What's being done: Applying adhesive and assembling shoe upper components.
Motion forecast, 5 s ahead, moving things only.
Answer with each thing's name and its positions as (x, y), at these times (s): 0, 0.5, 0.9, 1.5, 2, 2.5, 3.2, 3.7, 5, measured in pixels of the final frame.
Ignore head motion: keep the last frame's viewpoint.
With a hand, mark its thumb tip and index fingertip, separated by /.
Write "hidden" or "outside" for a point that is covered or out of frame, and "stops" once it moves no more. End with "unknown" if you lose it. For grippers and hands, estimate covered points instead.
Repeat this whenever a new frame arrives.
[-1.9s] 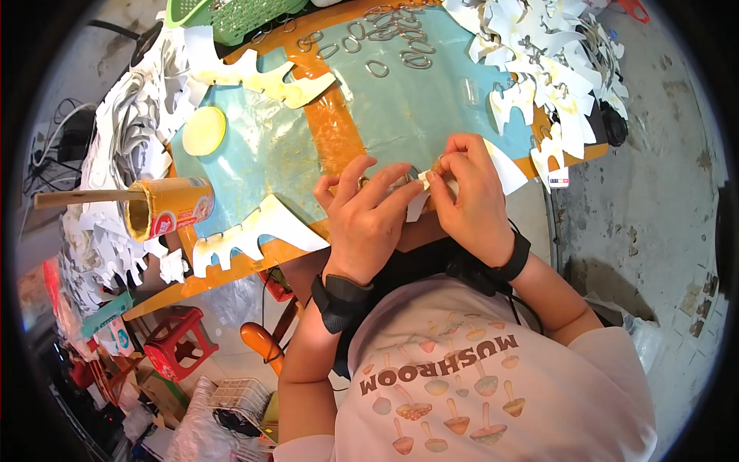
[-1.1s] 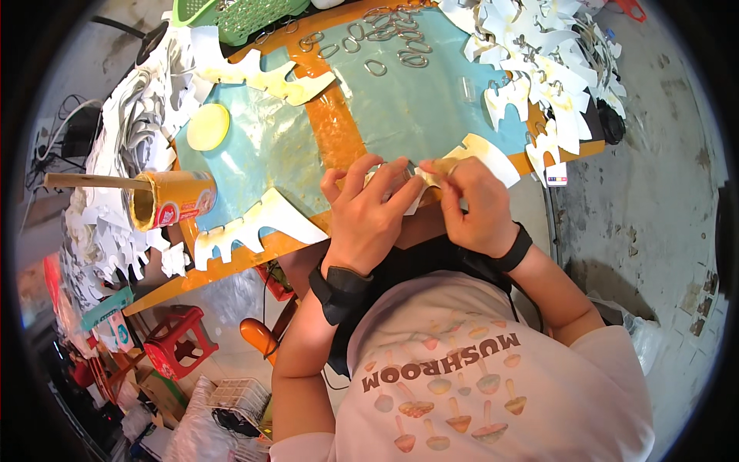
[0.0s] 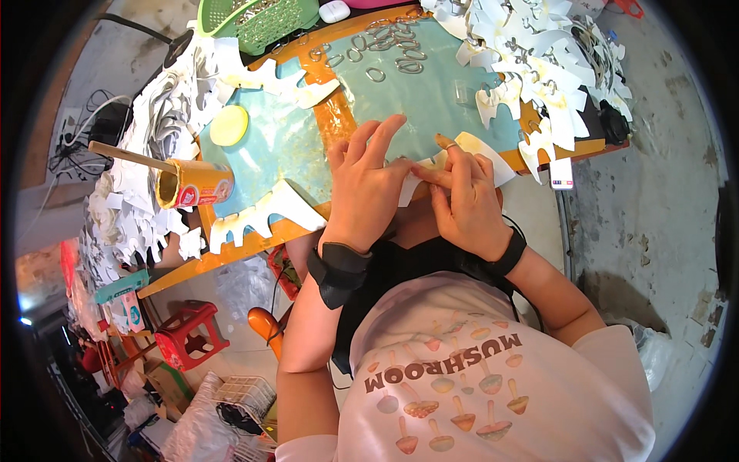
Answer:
left hand: (398, 175)/(408, 168) (385, 188)/(396, 169) (386, 179)/(403, 157) (392, 184)/(403, 173) (381, 190)/(392, 168) (387, 185)/(402, 174) (378, 193)/(395, 180) (382, 194)/(396, 179) (391, 194)/(399, 178)
right hand: (439, 188)/(438, 146) (434, 196)/(415, 180) (435, 197)/(411, 178) (440, 196)/(417, 175) (438, 195)/(416, 176) (441, 191)/(416, 173) (438, 199)/(417, 181) (446, 152)/(440, 135) (416, 169)/(422, 140)

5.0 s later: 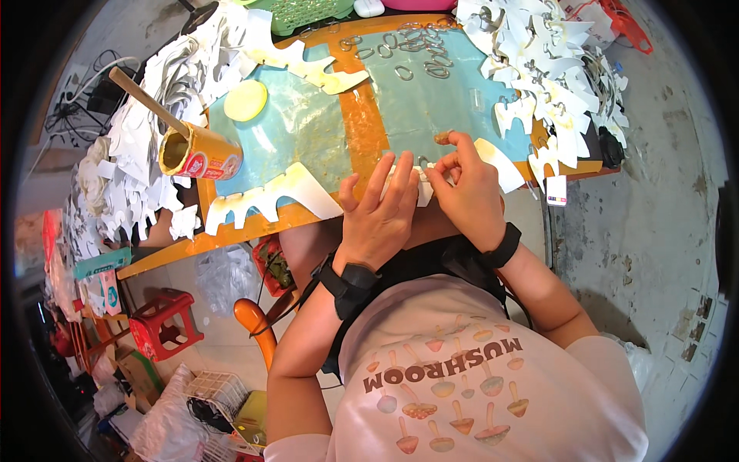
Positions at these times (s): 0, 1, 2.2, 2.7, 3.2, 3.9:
white notched shoe upper piece: (426, 179) (434, 176) (437, 166) (444, 219) (460, 217) (455, 194)
metal D-ring: (423, 163) (425, 162) (439, 132) hidden hidden (469, 224)
left hand: (405, 191)/(416, 176) (424, 181)/(416, 177) (402, 189)/(338, 178) (447, 211)/(442, 194) (457, 233)/(439, 230) (442, 221)/(427, 225)
right hand: (433, 170)/(442, 142) (452, 164)/(453, 128) (444, 152)/(450, 137) (477, 191)/(465, 129) (470, 212)/(456, 187) (490, 223)/(473, 185)

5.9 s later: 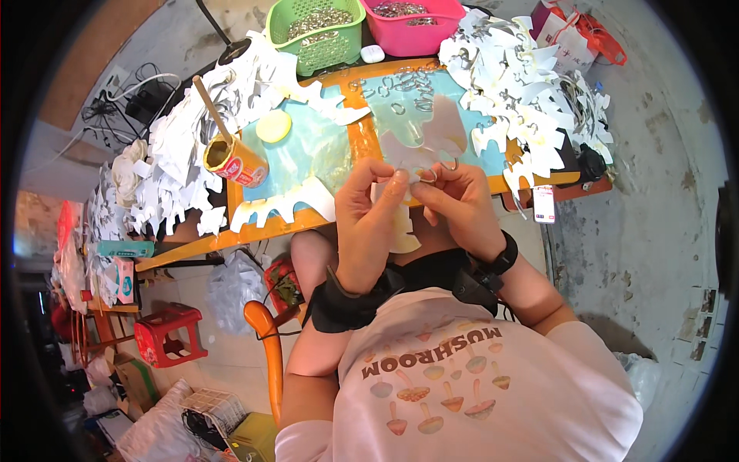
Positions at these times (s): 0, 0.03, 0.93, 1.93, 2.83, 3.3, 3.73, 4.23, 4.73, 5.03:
white notched shoe upper piece: (408, 167) (409, 168) (403, 176) (416, 191) (407, 185) (412, 193) (407, 197) (391, 186) (394, 179) (389, 184)
metal D-ring: (425, 176) (426, 175) (423, 177) (434, 184) (424, 181) (430, 185) (421, 185) (405, 170) (408, 162) (402, 168)
left hand: (402, 175)/(401, 187) (404, 175)/(401, 187) (395, 173)/(397, 177) (417, 198)/(421, 193) (406, 205)/(395, 179) (404, 197)/(410, 205) (407, 205)/(403, 221) (389, 194)/(395, 196) (390, 184)/(400, 197) (392, 188)/(400, 198)
right hand: (419, 184)/(415, 186) (418, 183)/(415, 184) (409, 195)/(420, 200) (442, 189)/(432, 194) (427, 203)/(431, 196) (432, 210)/(438, 208) (440, 206)/(427, 198) (408, 173)/(416, 179) (417, 171)/(418, 171) (414, 190)/(418, 181)

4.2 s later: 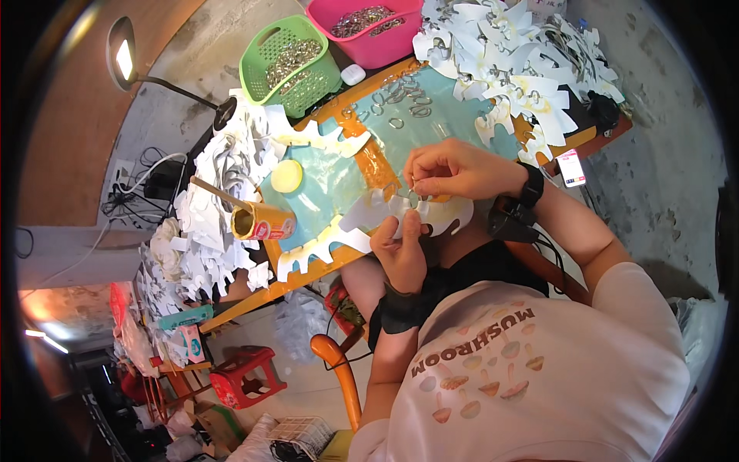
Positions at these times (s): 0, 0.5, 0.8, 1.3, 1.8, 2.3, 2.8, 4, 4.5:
white notched shoe upper piece: (409, 209) (409, 202) (405, 208) (404, 188) (408, 194) (404, 198) (411, 201) (407, 205) (411, 212)
metal D-ring: (413, 195) (414, 189) (411, 195) (402, 169) hidden hidden hidden hidden (370, 136)
metal D-ring: (396, 122) (396, 122) (396, 122) (396, 122) (395, 124) (399, 124) (416, 133) (414, 131) (426, 202)
left hand: (409, 216)/(416, 216) (408, 206)/(421, 215) (410, 211)/(421, 216) (431, 208)/(431, 201) (427, 205)/(428, 202) (407, 209)/(401, 199) (418, 209)/(413, 202) (415, 214)/(411, 212) (421, 218)/(407, 213)
right hand: (420, 194)/(430, 195) (427, 190)/(428, 189) (430, 209)/(432, 197) (417, 182)/(422, 175) (401, 124)/(396, 113) (405, 120)/(395, 115) (426, 136)/(422, 133) (420, 133)/(411, 130) (433, 197)/(431, 192)

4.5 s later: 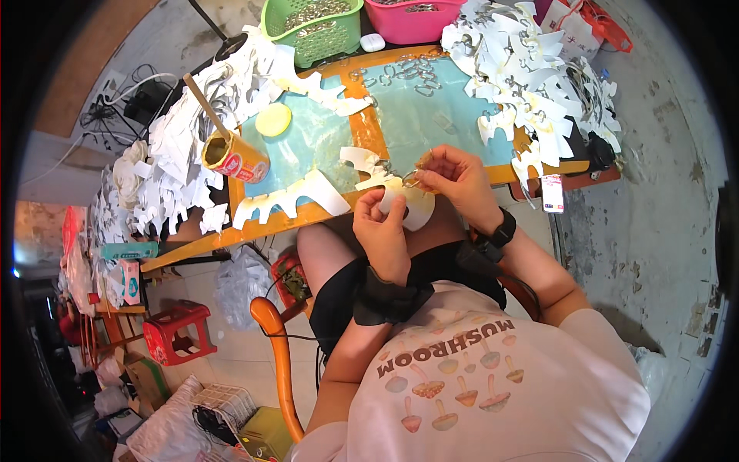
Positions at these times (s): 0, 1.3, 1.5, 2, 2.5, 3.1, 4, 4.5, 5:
white notched shoe upper piece: (394, 185) (433, 152) (425, 146) (445, 150) (447, 153) (454, 151) (451, 161) (456, 152) (451, 156)
metal D-ring: (412, 178) (448, 142) (429, 135) (436, 136) (442, 136) stops
left hand: (401, 194)/(387, 186) (466, 197)/(416, 176) (466, 207)/(435, 192) (437, 154)/(432, 125) (439, 144)/(434, 123) (439, 159)/(444, 155) (441, 162)/(445, 158) (442, 159)/(442, 135) (439, 160)/(442, 140)
right hand: (421, 175)/(420, 170) (455, 149)/(458, 145) (444, 142)/(441, 135) (446, 143)/(447, 139) (453, 145)/(451, 141) (462, 148)/(467, 139) (457, 148)/(462, 137) (459, 150)/(459, 128) (459, 157)/(457, 142)

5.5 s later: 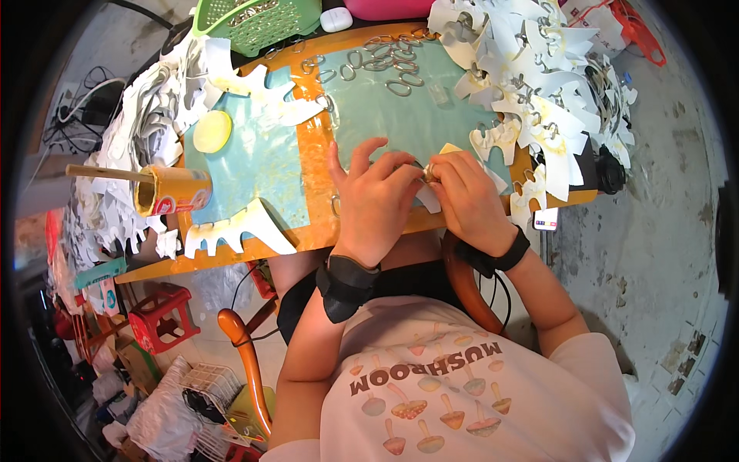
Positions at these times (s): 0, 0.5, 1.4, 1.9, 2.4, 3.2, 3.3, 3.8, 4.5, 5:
white notched shoe upper piece: (426, 187) (426, 191) (430, 199) stops
metal D-ring: (417, 171) (415, 174) (415, 178) (415, 180) stops
left hand: (411, 182)/(414, 179) (411, 203)/(418, 192) (407, 205)/(414, 204) (403, 209)/(410, 196) (403, 207)/(412, 191) (411, 198)/(418, 181) (412, 198)/(420, 185) (409, 205)/(419, 200) (407, 218)/(419, 201) (407, 215)/(415, 199)
right hand: (438, 186)/(436, 175) (438, 195)/(431, 182) (441, 196)/(428, 179) (447, 208)/(436, 200) (445, 205)/(436, 191) (442, 200)/(435, 194) (445, 202)/(436, 196) (439, 201)/(437, 192) (446, 206)/(439, 186) (449, 206)/(440, 188)

